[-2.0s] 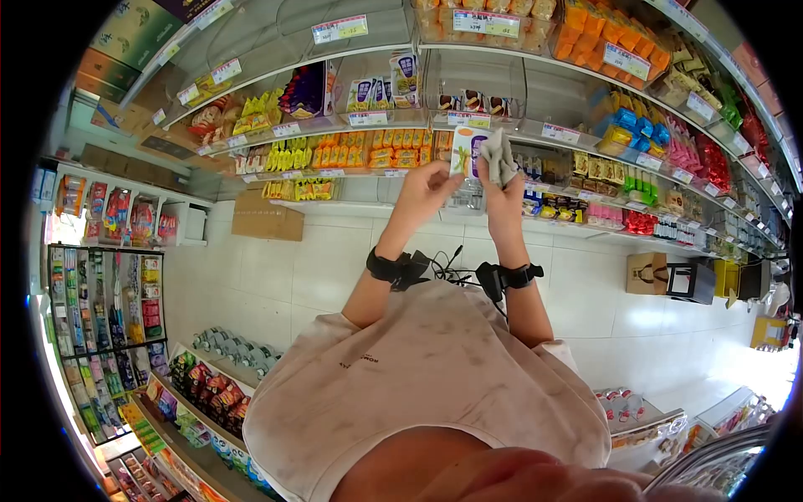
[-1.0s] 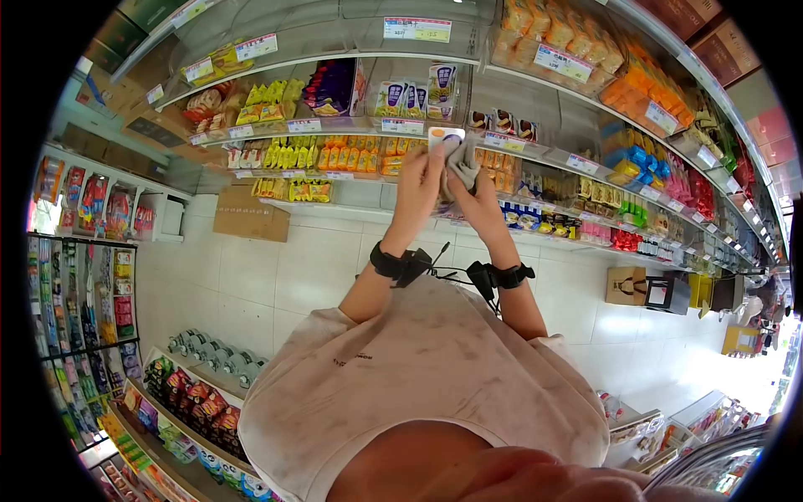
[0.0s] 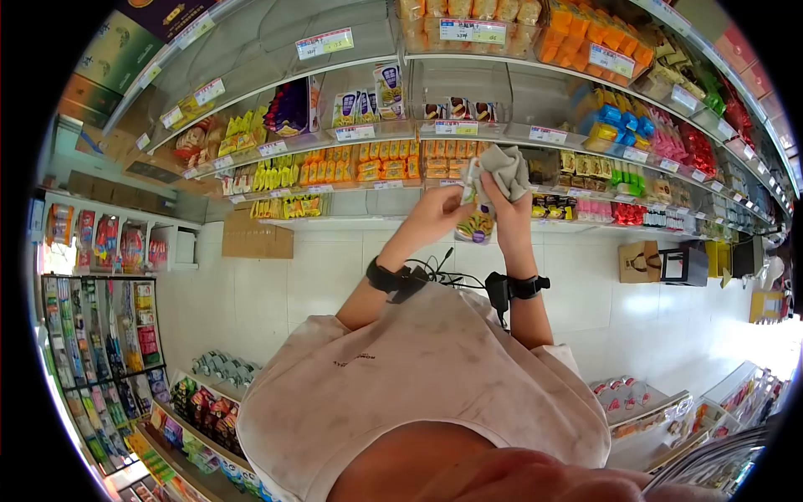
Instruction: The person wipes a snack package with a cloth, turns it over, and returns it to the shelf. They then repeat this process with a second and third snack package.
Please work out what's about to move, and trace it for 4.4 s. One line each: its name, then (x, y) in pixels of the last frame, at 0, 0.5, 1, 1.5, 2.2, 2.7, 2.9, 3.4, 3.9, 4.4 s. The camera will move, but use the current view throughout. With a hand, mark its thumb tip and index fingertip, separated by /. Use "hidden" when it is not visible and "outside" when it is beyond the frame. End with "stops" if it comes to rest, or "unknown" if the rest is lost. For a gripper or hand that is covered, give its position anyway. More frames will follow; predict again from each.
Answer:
grey cloth: (504, 171) (504, 176) (409, 158) (399, 184) (516, 174) (495, 169) (457, 161) (327, 161) (307, 150) (367, 108)
white and purple snack package: (474, 207) (474, 172) (390, 172) (377, 155) (481, 204) (455, 168) (419, 163) (294, 150) (255, 166) (330, 138)
left hand: (475, 208)/(472, 206) (462, 185)/(460, 183) (386, 161)/(400, 166) (360, 152)/(369, 173) (483, 197)/(477, 206) (454, 181)/(441, 159) (426, 175)/(415, 155) (287, 159)/(294, 159) (254, 163)/(264, 159) (319, 147)/(322, 151)
right hand: (488, 176)/(491, 161) (488, 181)/(499, 159) (393, 191)/(398, 163) (395, 189)/(398, 182) (513, 182)/(509, 172) (488, 172)/(498, 161) (447, 171)/(455, 158) (327, 177)/(327, 169) (299, 159)/(306, 151) (364, 109)/(369, 108)

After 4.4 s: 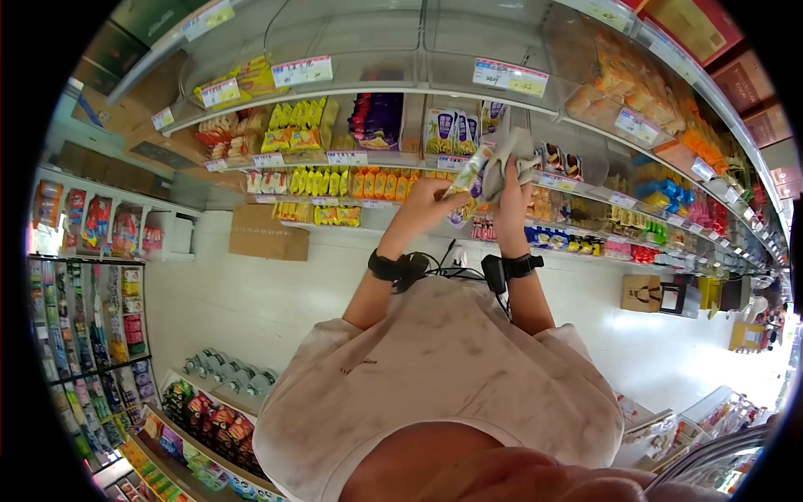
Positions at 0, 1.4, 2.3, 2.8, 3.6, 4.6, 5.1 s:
grey cloth: (512, 158) (508, 114) (487, 136) (407, 201) (509, 230) (601, 214) (601, 213)
white and purple snack package: hidden hidden (458, 162) (373, 203) (494, 199) (584, 222) (578, 239)
left hand: (466, 195)/(460, 197) (490, 98)/(487, 94) (450, 142)/(450, 144) (356, 186)/(364, 199) (506, 196)/(513, 208) (584, 235)/(579, 234) (582, 247)/(574, 243)
right hand: (512, 160)/(510, 157) (504, 108)/(510, 103) (468, 137)/(468, 140) (387, 210)/(392, 204) (502, 231)/(508, 201) (596, 225)/(596, 209) (603, 212)/(597, 198)

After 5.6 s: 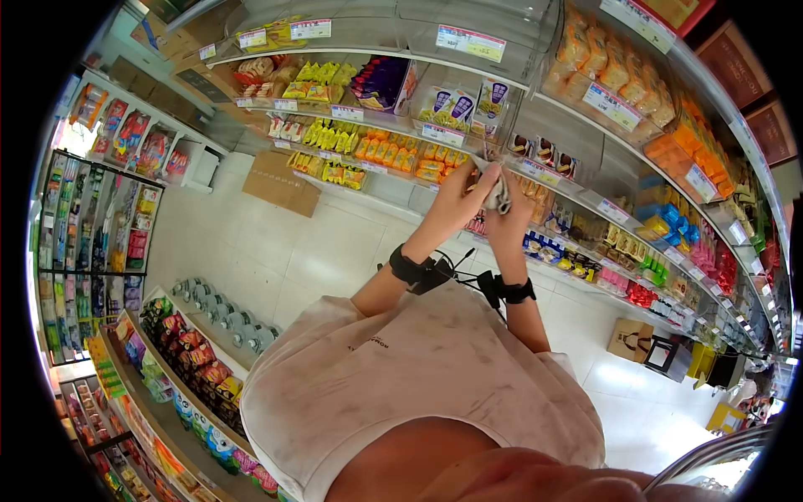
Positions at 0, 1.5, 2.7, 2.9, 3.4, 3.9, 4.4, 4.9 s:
grey cloth: (498, 192) (570, 206) (524, 199) (519, 186) (431, 176) (349, 163) (402, 168) (413, 171)
white and purple snack package: (481, 173) (536, 190) (512, 170) (487, 177) (387, 152) (343, 123) (357, 137) (367, 131)
left hand: (497, 173)/(495, 174) (518, 209)/(517, 203) (524, 187)/(526, 200) (480, 167)/(496, 183) (369, 140)/(382, 144) (344, 137)/(366, 138) (344, 126)/(353, 138) (353, 117)/(363, 130)
right hand: (493, 199)/(502, 167) (554, 188)/(556, 183) (519, 213)/(536, 183) (500, 187)/(510, 171) (411, 166)/(414, 160) (354, 168)/(353, 133) (397, 149)/(400, 142) (424, 152)/(410, 146)

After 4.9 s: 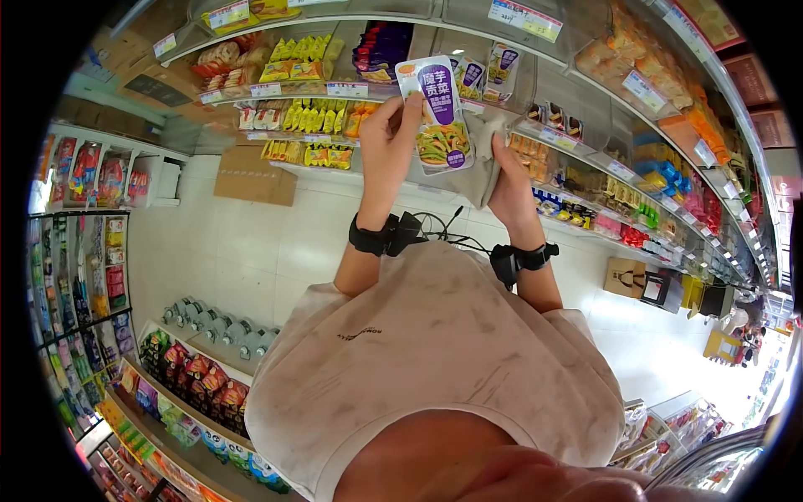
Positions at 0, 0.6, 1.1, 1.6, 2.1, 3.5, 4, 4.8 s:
grey cloth: (482, 157) (498, 160) (520, 167) (529, 149) (526, 145) (494, 122) (470, 84) (503, 76)
white and purple snack package: (435, 114) (454, 120) (475, 124) (504, 107) (495, 178) (463, 134) (458, 67) hidden
left hand: (421, 99)/(425, 112) (439, 101)/(440, 115) (458, 101)/(455, 120) (495, 125)/(485, 140) (487, 167)/(481, 166) (451, 140)/(451, 143) (458, 73)/(459, 74) (491, 54)/(494, 47)
right hand: (498, 138)/(469, 128) (524, 136)/(483, 122) (544, 151)/(507, 126) (509, 146)/(508, 134) (512, 150)/(513, 143) (476, 118)/(481, 114) (474, 101)/(474, 71) (505, 52)/(507, 46)

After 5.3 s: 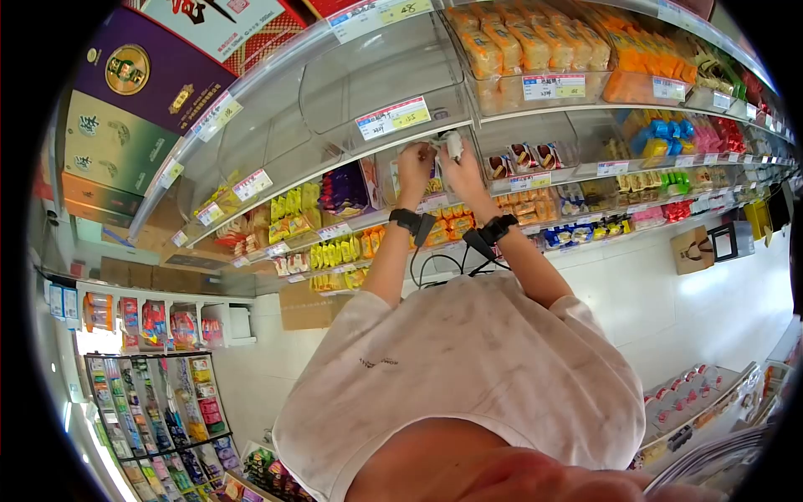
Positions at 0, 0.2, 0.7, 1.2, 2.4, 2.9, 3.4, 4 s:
grey cloth: (453, 144) (481, 156) (385, 232) (374, 290) (560, 234) (587, 217) (527, 238) (475, 220)
white and purple snack package: hidden (433, 164) (366, 250) (339, 273) (521, 226) (552, 234) (501, 237) (423, 257)
left hand: (432, 151)/(428, 147) (422, 158)/(419, 158) (350, 235)/(356, 236) (318, 269)/(324, 265) (526, 235)/(519, 221) (555, 245)/(519, 208) (503, 254)/(487, 233) (430, 274)/(420, 258)
right hand: (443, 148)/(452, 136) (470, 147)/(470, 141) (382, 242)/(378, 219) (369, 292)/(365, 276) (550, 248)/(545, 242) (565, 240)/(557, 230) (542, 239)/(526, 227) (472, 215)/(470, 198)

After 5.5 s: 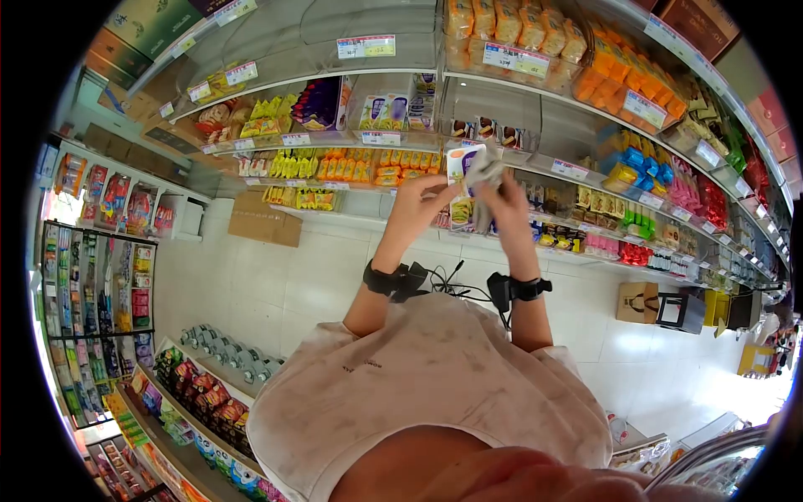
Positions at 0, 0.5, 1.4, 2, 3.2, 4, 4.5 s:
grey cloth: (486, 169) (439, 157) (370, 146) hidden (421, 101) (318, 142) (345, 143)
white and purple snack package: (464, 183) (390, 147) (349, 149) (376, 108) hidden hidden hidden
white and purple snack package: hidden hidden hidden hidden hidden (300, 160) (311, 119)
left hand: (455, 190)/(455, 188) (381, 157)/(386, 155) (339, 157)/(343, 160) (373, 104)/(371, 107) (414, 107)/(418, 100) (282, 134)/(279, 121) (291, 135)/(288, 119)
right hand: (484, 182)/(483, 171) (433, 163)/(431, 162) (354, 161)/(363, 141) (372, 129)/(382, 124) (415, 109)/(418, 106) (311, 158)/(322, 137) (337, 164)/(343, 136)

